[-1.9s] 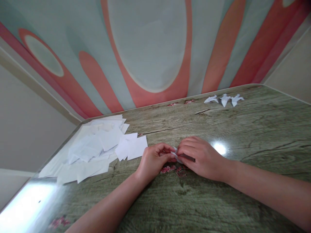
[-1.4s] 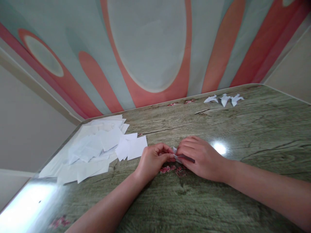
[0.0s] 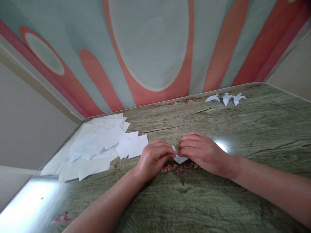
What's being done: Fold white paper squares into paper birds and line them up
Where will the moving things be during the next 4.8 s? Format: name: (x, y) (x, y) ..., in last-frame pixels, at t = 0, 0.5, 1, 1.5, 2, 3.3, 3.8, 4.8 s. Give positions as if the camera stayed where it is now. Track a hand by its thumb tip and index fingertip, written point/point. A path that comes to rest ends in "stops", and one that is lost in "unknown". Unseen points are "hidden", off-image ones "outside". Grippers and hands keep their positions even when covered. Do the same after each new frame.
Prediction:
white folded paper bird: (179, 157) (180, 159) (179, 158) (176, 150) (182, 159) (185, 163) (183, 160) (185, 163)
left hand: (175, 155)/(177, 156) (177, 156)/(178, 156) (174, 153)/(177, 155) (173, 155)/(175, 154) (172, 156)/(178, 157) (180, 159)/(180, 159) (178, 155)/(176, 156) (181, 155)/(181, 158)
right hand: (184, 154)/(180, 158) (181, 157)/(180, 159) (182, 156)/(181, 157) (183, 152)/(181, 153) (183, 149)/(180, 143) (181, 154)/(183, 155) (183, 150)/(183, 153) (182, 149)/(181, 151)

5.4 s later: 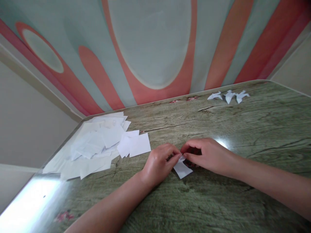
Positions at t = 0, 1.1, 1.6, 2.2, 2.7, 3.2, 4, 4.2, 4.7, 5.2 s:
white folded paper bird: (182, 168) (196, 175) (203, 176) (182, 164) stops
left hand: (181, 155)/(182, 157) (189, 173)/(186, 171) (194, 177)/(199, 176) (174, 154)/(181, 160) (181, 155)/(179, 151) (179, 154)/(178, 157) (177, 151)/(177, 159) (177, 151)/(177, 159) (176, 150)/(176, 158) (177, 150)/(177, 152)
right hand: (185, 154)/(182, 157) (185, 152)/(181, 156) (184, 151)/(179, 153) stops

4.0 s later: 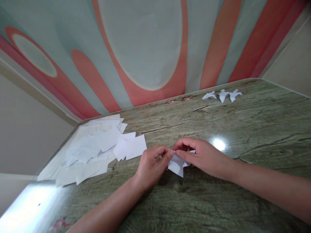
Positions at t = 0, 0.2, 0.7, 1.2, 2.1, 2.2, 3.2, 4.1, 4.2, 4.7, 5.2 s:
white folded paper bird: (178, 164) (178, 164) (178, 163) (178, 163) (178, 165) (178, 165) (179, 169) (179, 168) (180, 170) (180, 173) (171, 153)
left hand: (173, 152)/(172, 160) (172, 152)/(173, 160) (171, 152)/(172, 159) (172, 152)/(173, 153) (172, 152)/(173, 157) (172, 152)/(173, 157) (175, 155)/(176, 160) (174, 154)/(175, 159) (174, 155)/(174, 161) (174, 157)/(175, 163) (163, 144)/(164, 151)
right hand: (177, 153)/(175, 155) (177, 153)/(175, 155) (176, 151)/(173, 152) (176, 152)/(175, 153) (175, 153)/(175, 155) (176, 153)/(175, 155) (176, 155)/(178, 158) (180, 157)/(179, 160) (180, 157)/(179, 160) (182, 159)/(183, 163) (181, 152)/(176, 151)

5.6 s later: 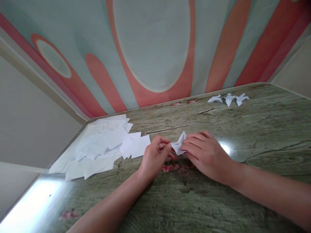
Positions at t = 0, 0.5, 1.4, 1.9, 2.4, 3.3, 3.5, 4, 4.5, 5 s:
white folded paper bird: (179, 145) (180, 145) (179, 144) (180, 139) (173, 137) (178, 137) (178, 138) (175, 139) (173, 136) (173, 136)
left hand: (172, 146)/(170, 143) (175, 154)/(180, 149) (177, 153)/(178, 150) (174, 145)/(173, 146) (176, 147)/(177, 149) (180, 148)/(178, 154) (181, 149)/(179, 155) (184, 151)/(184, 158) (182, 150)/(179, 156) (182, 149)/(179, 156)
right hand: (185, 150)/(181, 152) (189, 150)/(185, 153) (182, 150)/(182, 153) (185, 148)/(182, 151) (188, 139)/(186, 134) (180, 148)/(180, 149) (180, 149)/(181, 150) stops

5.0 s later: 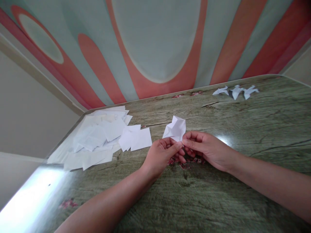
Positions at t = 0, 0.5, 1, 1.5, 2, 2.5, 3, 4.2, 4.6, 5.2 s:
white folded paper bird: (176, 129) (176, 129) (174, 130) (174, 133) (182, 165) (188, 159) (189, 163) (188, 163) (190, 164) (194, 168)
left hand: (185, 143)/(181, 150) (185, 144)/(181, 151) (185, 145)/(181, 151) (181, 145)/(170, 124) (184, 152)/(186, 155) (185, 150)/(180, 153) (184, 145)/(180, 152) (183, 146)/(183, 152) (187, 150)/(184, 153) (186, 151)/(184, 157)
right hand: (182, 141)/(185, 145) (183, 142)/(185, 146) (182, 142)/(184, 147) (184, 141)/(187, 145) (186, 150)/(187, 151) (184, 145)/(183, 147) (184, 146)/(185, 149) (185, 145)/(187, 149) (184, 146)/(186, 150) (184, 149)/(185, 150)

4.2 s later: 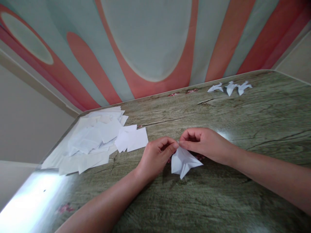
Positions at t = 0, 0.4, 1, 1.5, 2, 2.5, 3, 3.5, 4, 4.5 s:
white folded paper bird: (184, 162) (186, 163) (189, 166) (189, 166) (190, 169) (186, 169) stops
left hand: (178, 145)/(179, 150) (182, 149)/(179, 152) (181, 149)/(180, 155) (182, 152)/(179, 155) (181, 155)/(179, 158) stops

